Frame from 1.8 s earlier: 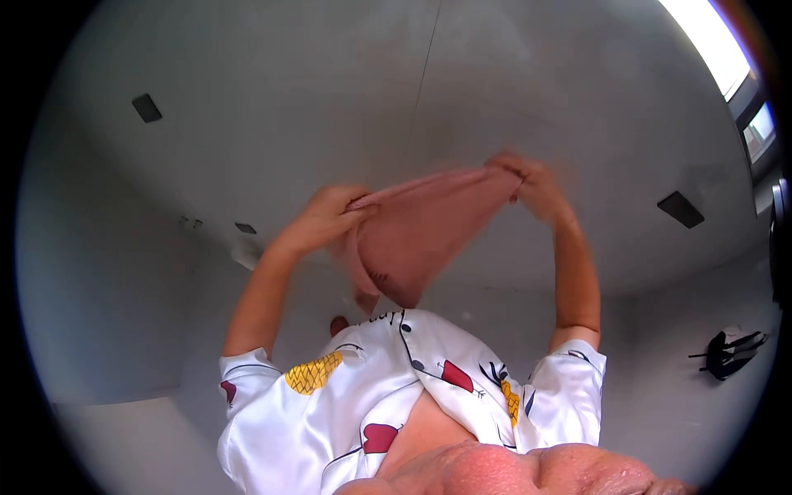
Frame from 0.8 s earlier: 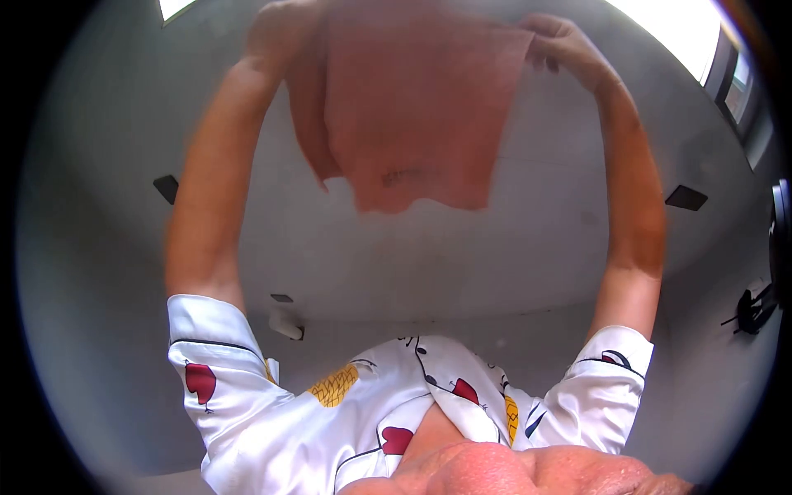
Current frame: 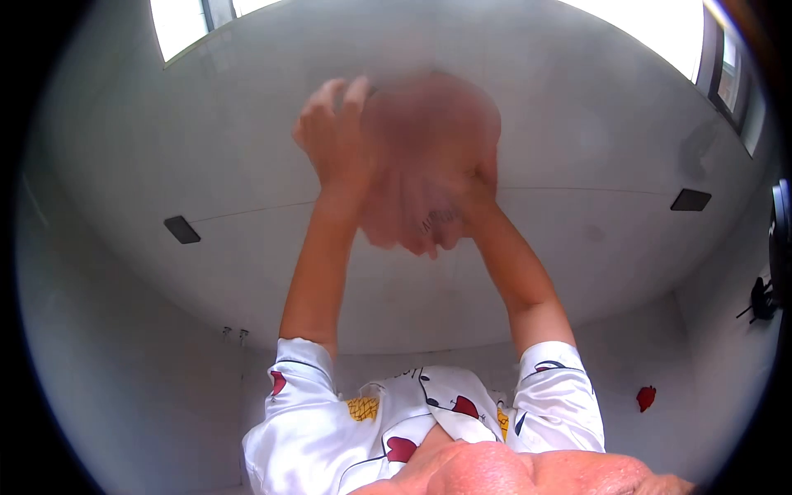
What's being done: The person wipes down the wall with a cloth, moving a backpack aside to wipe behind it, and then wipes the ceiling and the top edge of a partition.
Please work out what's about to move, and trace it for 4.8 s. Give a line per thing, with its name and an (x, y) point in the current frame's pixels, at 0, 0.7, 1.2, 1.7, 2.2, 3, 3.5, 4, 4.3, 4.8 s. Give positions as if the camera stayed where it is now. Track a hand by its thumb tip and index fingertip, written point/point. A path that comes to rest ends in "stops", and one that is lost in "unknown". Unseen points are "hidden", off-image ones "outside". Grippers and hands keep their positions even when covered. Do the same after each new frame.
pink towel with lettering: (427, 155) (417, 232) (379, 133) (361, 149) (350, 221) (290, 144) (268, 180) (316, 190) (357, 195) (354, 210)
left hand: (375, 110)/(359, 84) (413, 232)/(408, 214) (333, 93)/(334, 70) (340, 102)/(339, 73) (335, 231)/(328, 210) (245, 128)/(241, 104) (240, 153)/(233, 126) (332, 197)/(313, 184) (365, 202)/(357, 188) (359, 209)/(356, 188)
right hand: (425, 131)/(426, 114) (432, 226)/(435, 198) (404, 53)/(402, 6) (383, 75)/(387, 26) (364, 210)/(356, 183) (263, 60)/(273, 22) (264, 135)/(254, 105) (323, 191)/(323, 184) (374, 197)/(371, 183) (373, 209)/(377, 199)

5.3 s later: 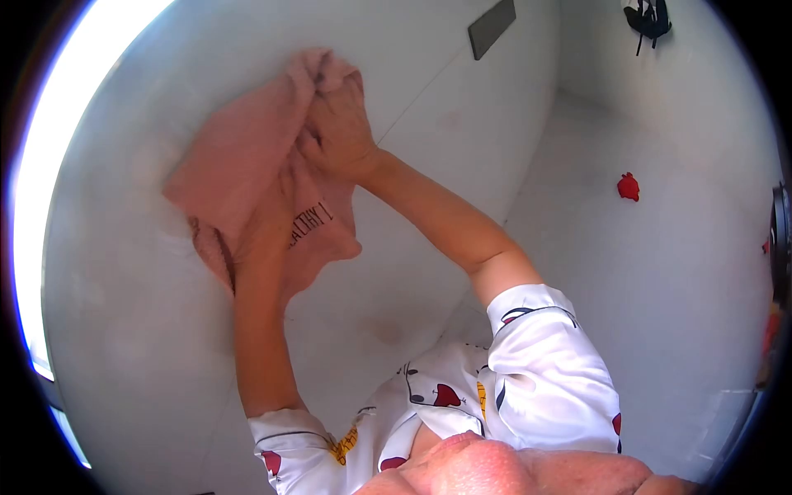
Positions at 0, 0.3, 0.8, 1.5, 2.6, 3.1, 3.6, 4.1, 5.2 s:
pink towel with lettering: (266, 173) (314, 123) (260, 179) outside (366, 258) (285, 163) (327, 221) (316, 318) (193, 347)
left hand: (283, 158)/(264, 132) (321, 115)/(305, 94) (268, 179)/(264, 157) unknown
right hand: (297, 135)/(294, 108) (336, 92)/(344, 57) (267, 149)/(282, 125) (300, 21)/(327, 20) (335, 261)/(353, 262) (255, 171)/(274, 162) (283, 236)/(298, 228) (290, 323)/(304, 319) (207, 375)/(205, 363)

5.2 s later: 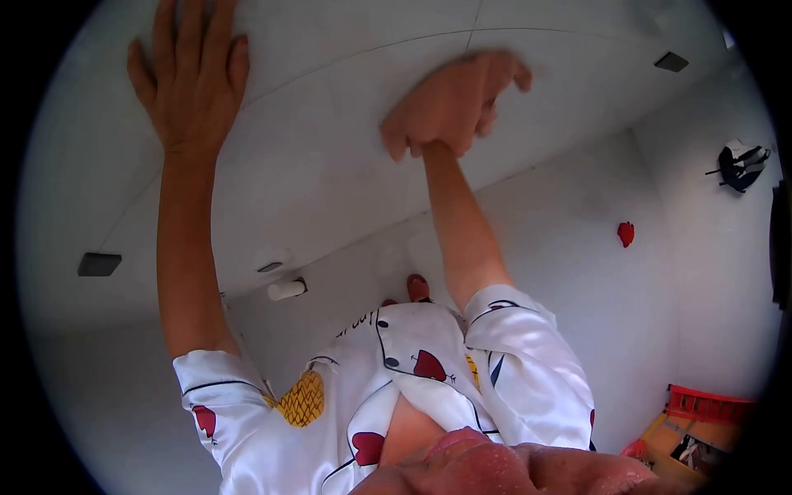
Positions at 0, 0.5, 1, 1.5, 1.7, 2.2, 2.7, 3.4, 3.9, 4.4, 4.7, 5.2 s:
pink towel with lettering: (452, 101) (411, 165) outside (132, 36) (115, 118) (184, 125) (242, 211) (450, 137) (397, 48) hidden hidden (97, 121)
right hand: (439, 127)/(455, 120) (415, 167)/(425, 159) outside unknown

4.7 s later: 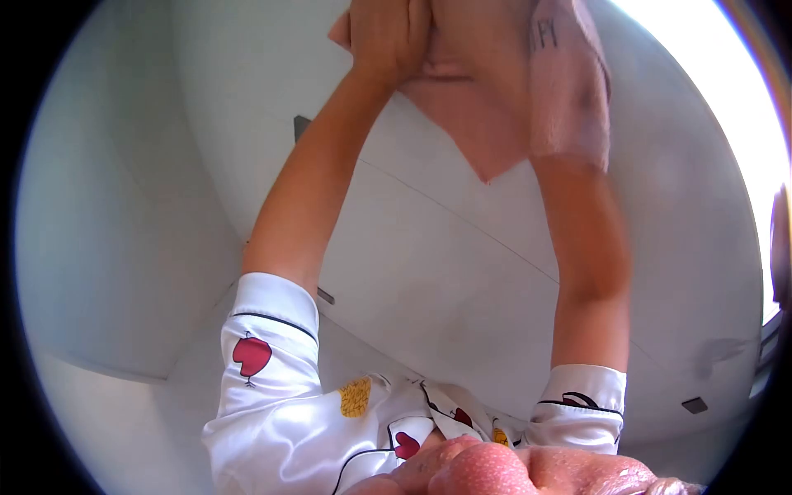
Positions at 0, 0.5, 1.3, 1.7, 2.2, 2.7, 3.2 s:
pink towel with lettering: (501, 87) (453, 158) (508, 143) (564, 10) outside outside outside
left hand: outside (405, 117)/(392, 75) (501, 90)/(535, 39) unknown
right hand: (462, 20)/outside (420, 175)/(407, 145) (519, 145)/(548, 116) unknown

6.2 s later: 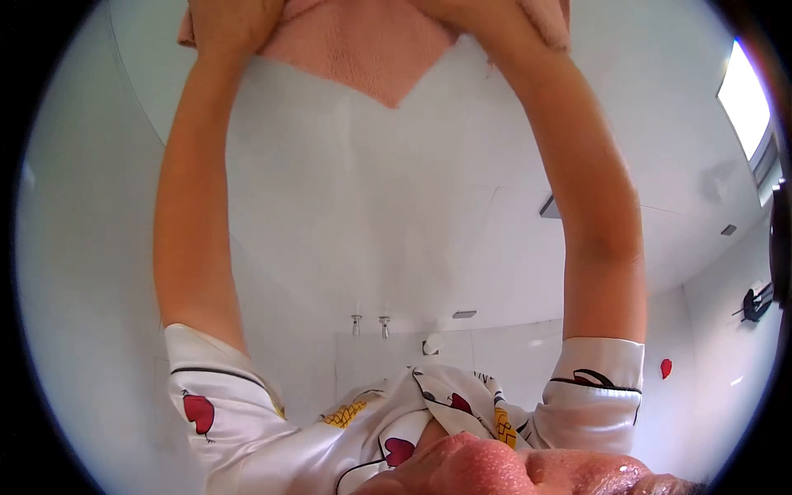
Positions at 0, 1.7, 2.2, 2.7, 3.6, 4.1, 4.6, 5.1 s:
pink towel with lettering: (365, 43) hidden hidden (230, 79) (400, 193) (440, 235) (327, 227) (329, 259)

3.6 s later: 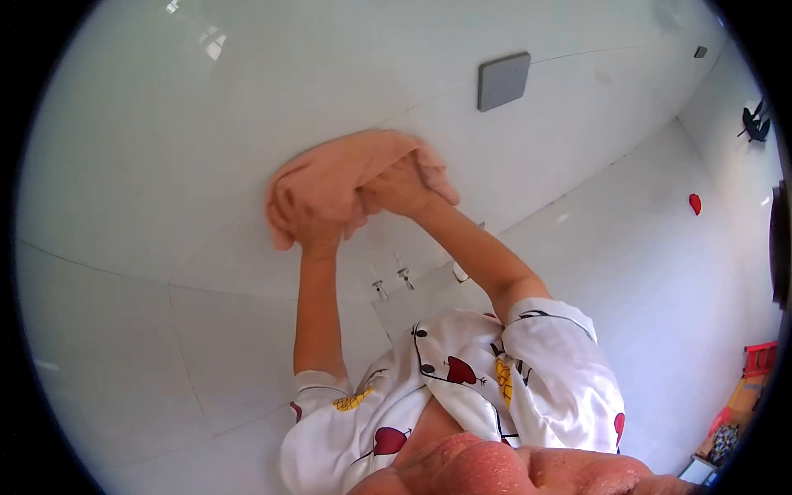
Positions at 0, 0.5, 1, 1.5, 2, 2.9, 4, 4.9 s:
pink towel with lettering: (353, 173) (415, 189) (311, 235) (332, 259) (468, 174) (509, 177) (285, 286) (167, 314)
left hand: (336, 192)/(314, 172) (403, 204)/(408, 183) (298, 246)/(288, 244) (326, 271)/(319, 265) (456, 189)/(464, 169) (420, 208)/(430, 192) (254, 325)/(239, 309) (178, 487)/(148, 481)
right hand: (361, 192)/(358, 182) (407, 193)/(407, 180) (302, 258)/(307, 259) (324, 285)/(319, 284) (463, 168)/(465, 149) (508, 169)/(500, 169) (252, 292)/(254, 292) (165, 334)/(168, 332)

